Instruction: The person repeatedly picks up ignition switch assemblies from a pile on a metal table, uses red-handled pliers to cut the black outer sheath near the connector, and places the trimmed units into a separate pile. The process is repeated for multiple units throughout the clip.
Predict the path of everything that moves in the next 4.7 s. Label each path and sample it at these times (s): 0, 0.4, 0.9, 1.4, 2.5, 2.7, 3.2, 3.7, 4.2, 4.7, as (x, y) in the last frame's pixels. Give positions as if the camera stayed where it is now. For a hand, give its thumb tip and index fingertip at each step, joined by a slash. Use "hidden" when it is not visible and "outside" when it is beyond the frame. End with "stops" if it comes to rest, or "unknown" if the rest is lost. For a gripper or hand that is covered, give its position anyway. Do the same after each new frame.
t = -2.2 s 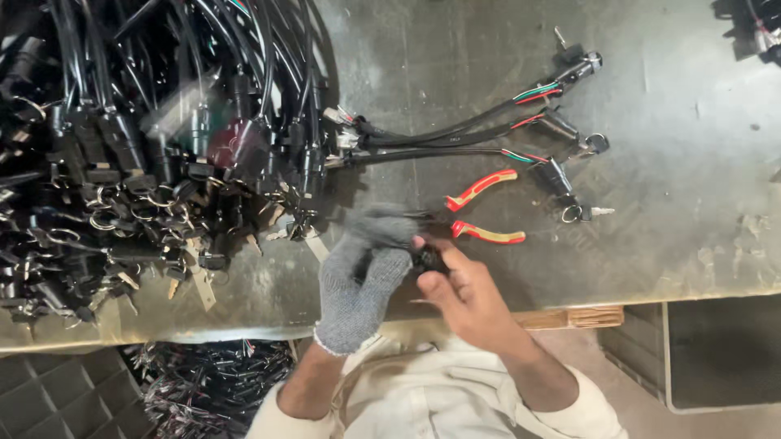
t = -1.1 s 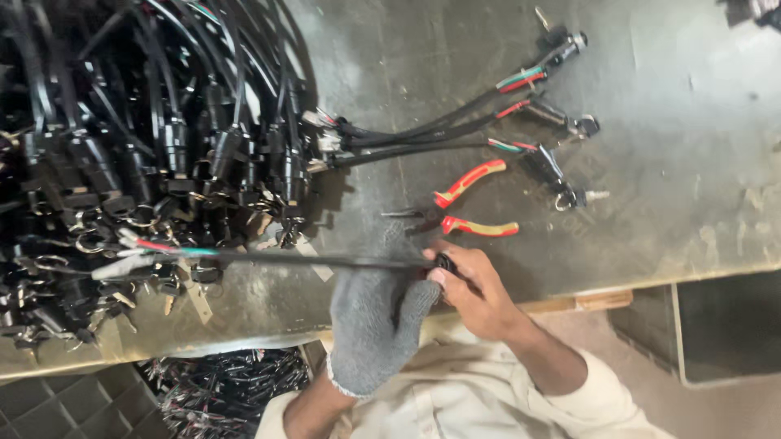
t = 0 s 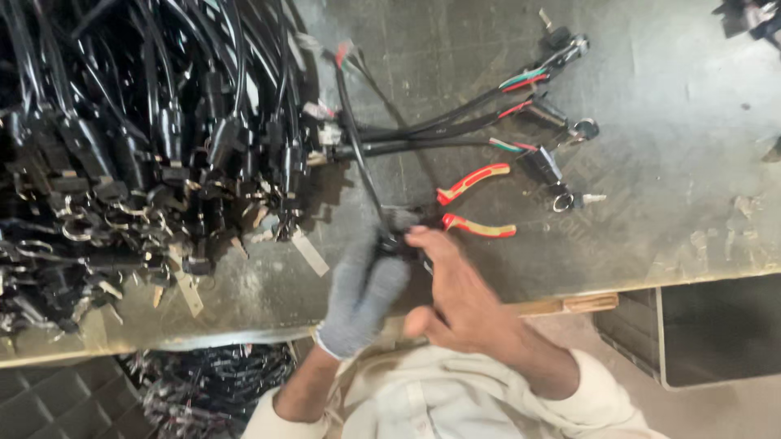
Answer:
red and yellow pliers: (451, 209) (465, 207) (456, 267) (449, 275) (451, 278) (430, 262) (454, 213) stops
black ignition switch with cable: (372, 195) (427, 189) (475, 235) (439, 208) (469, 251) (440, 211) (173, 114) stops
black ignition switch with cable: (464, 143) (464, 143) (464, 143) (464, 143) (464, 143) (464, 143) (469, 153) (547, 159) (383, 257) (480, 225)
left hand: (396, 262)/(395, 222) (395, 279)/(407, 256) (402, 289)/(412, 252) (435, 304)/(401, 246) (420, 329)/(418, 259) (407, 279)/(387, 245) (348, 238)/(273, 195) (478, 297)/(466, 245) (437, 337)/(430, 306) (396, 298)/(379, 256)
right hand: (411, 306)/(419, 232) (460, 229)/(474, 200) (431, 256)/(454, 245) (437, 290)/(445, 260) (423, 288)/(442, 266) (429, 272)/(434, 247) (493, 154)/(510, 140) (588, 191)/(604, 190) (449, 281)/(414, 239) (469, 305)/(413, 307)

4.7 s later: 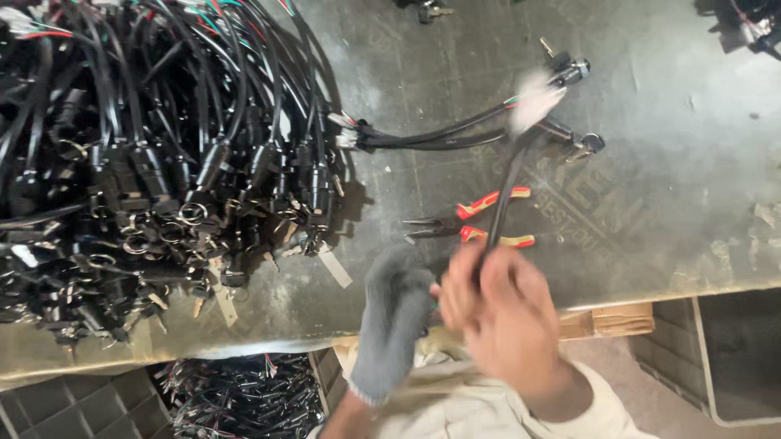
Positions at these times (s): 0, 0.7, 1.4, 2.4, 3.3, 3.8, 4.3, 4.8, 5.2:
red and yellow pliers: (470, 222) (470, 222) (470, 222) (470, 222) (470, 222) (470, 222) (470, 222) (536, 241) (469, 286)
black ignition switch with cable: (495, 232) (382, 286) (546, 323) (346, 317) (371, 238) (359, 332) (384, 207) (469, 199) (495, 222)
left hand: (418, 305)/(401, 266) (358, 300)/(377, 282) (480, 350)/(474, 329) (447, 308)/(426, 283) (438, 301)/(422, 279) (449, 372)/(454, 338) (408, 269)/(413, 244) (426, 293)/(443, 272) (411, 304)/(416, 259)
right hand: (483, 299)/(432, 302) (431, 324)/(449, 290) (779, 295)/(678, 280) (470, 293)/(446, 261) (458, 300)/(451, 302) (471, 355)/(455, 332) (439, 323)/(449, 254) (488, 255)/(490, 231) (454, 274)/(462, 256)

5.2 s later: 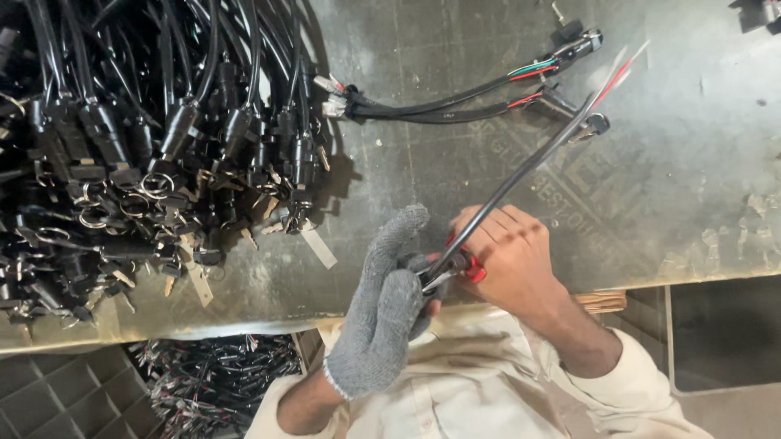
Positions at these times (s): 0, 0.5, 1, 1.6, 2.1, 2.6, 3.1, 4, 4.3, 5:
red and yellow pliers: (464, 267) (455, 268) (455, 274) (458, 279) (455, 272) (459, 267) (487, 176) stops
black ignition switch with cable: (494, 202) (452, 196) (472, 197) (504, 246) (477, 214) (490, 241) (390, 196) (135, 81) stops
black ignition switch with cable: (480, 113) (480, 113) (480, 113) (480, 113) (480, 113) (480, 113) (480, 113) (444, 216) (347, 294) (442, 293)
left hand: (404, 285)/(410, 239) (443, 303)/(411, 240) (402, 289)/(407, 244) (435, 334)/(438, 255) (429, 292)/(415, 228) (404, 296)/(415, 244) (171, 113)/(32, 36) (435, 330)/(444, 320) (419, 285)/(432, 278) (317, 301)/(362, 277)
right hand: (447, 254)/(457, 236) (446, 282)/(451, 255) (457, 280)/(460, 260) (422, 284)/(441, 255) (442, 271)/(455, 257) (434, 273)/(462, 264) (504, 129)/(543, 85) (455, 229)/(433, 233) (409, 334)/(390, 313) (396, 319)/(399, 286)

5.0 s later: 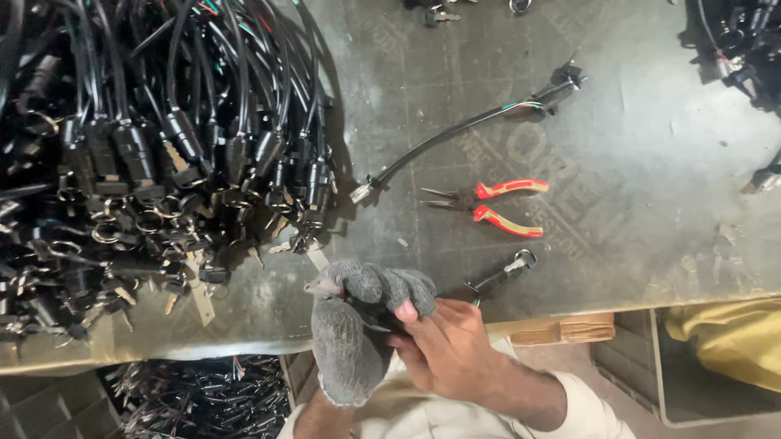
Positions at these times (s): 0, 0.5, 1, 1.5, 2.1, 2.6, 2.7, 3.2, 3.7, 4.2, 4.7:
black ignition switch with cable: (445, 311) (448, 316) (450, 312) (436, 311) (563, 352) (425, 198) (386, 223) (344, 321) (352, 254) (388, 222) (350, 297)
left hand: (333, 314)/(374, 292) (374, 299)/(401, 277) (386, 296)/(415, 273) (393, 303)/(394, 290) (529, 381)/(532, 364) (418, 281)/(433, 251) (432, 274)/(431, 243) (432, 297)/(413, 268) (434, 297)/(410, 256) (443, 297)/(419, 250) (441, 320)/(435, 268)
right hand: (399, 338)/(404, 304) (416, 319)/(419, 288) (414, 320)/(417, 309) (433, 356)/(446, 302) outside/(734, 317) (427, 286)/(413, 245) (438, 282)/(427, 248) (445, 280)/(439, 257) (450, 294)/(444, 262) (450, 288)/(437, 262) (432, 293)/(431, 297)

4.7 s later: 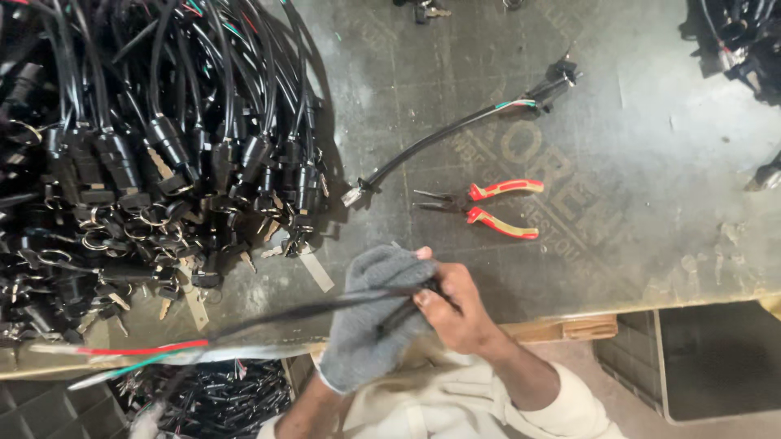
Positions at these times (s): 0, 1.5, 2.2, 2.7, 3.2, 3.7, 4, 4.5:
red and yellow pliers: (480, 204) (456, 274) (439, 286) (450, 299) (438, 296) (447, 278) (482, 212) (482, 212)
black ignition switch with cable: (342, 301) (443, 216) (410, 220) (449, 228) (453, 218) (453, 206) (191, 192) (196, 201)
black ignition switch with cable: (473, 117) (473, 117) (473, 117) (473, 117) (473, 117) (473, 117) (473, 117) (511, 172)
left hand: (433, 324)/(425, 272) (396, 305)/(411, 268) (429, 320)/(396, 266) (393, 315)/(396, 275) (410, 312)/(388, 261) (423, 311)/(403, 252) (284, 238)/(227, 202) (470, 286)/(434, 215)
right hand: (426, 295)/(426, 299) (454, 288)/(441, 253) (432, 304)/(436, 270) (461, 307)/(456, 288) (420, 305)/(436, 285) (425, 282)/(440, 253) (465, 204)/(491, 153) (497, 215)/(484, 227)

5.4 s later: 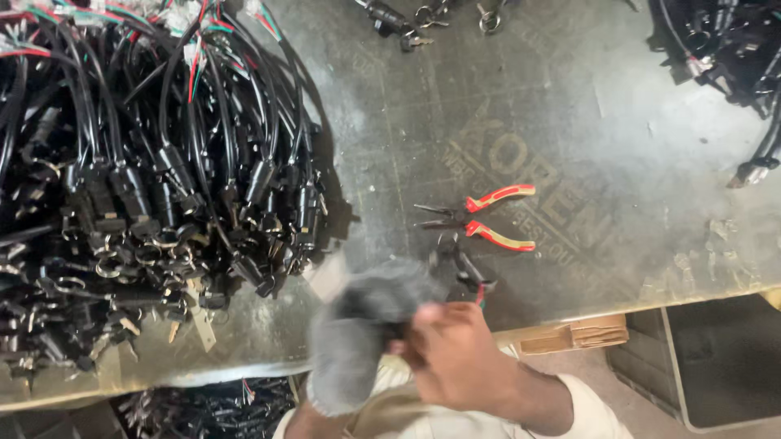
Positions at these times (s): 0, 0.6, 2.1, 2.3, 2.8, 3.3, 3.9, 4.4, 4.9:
red and yellow pliers: (476, 217) (476, 217) (476, 217) (476, 217) (476, 217) (476, 217) (474, 225) (457, 291) (451, 302)
black ignition switch with cable: (445, 317) (550, 394) (352, 323) (364, 309) (349, 309) (393, 223) (428, 212) (477, 228) (452, 228)
left hand: (379, 296)/(393, 292) (528, 389)/(520, 361) (428, 324)/(422, 293) (436, 317)/(428, 273) (440, 336)/(442, 292) (441, 298)/(444, 276) (415, 285)/(417, 267) (409, 308)/(412, 263) (439, 329)/(409, 270)
right hand: (389, 348)/(408, 336) outside/(697, 403) (453, 317)/(434, 289) (447, 309)/(436, 292) (447, 332)/(432, 310) (454, 307)/(440, 281) (463, 246)/(488, 218) (430, 293)/(451, 269) (440, 310)/(437, 280)

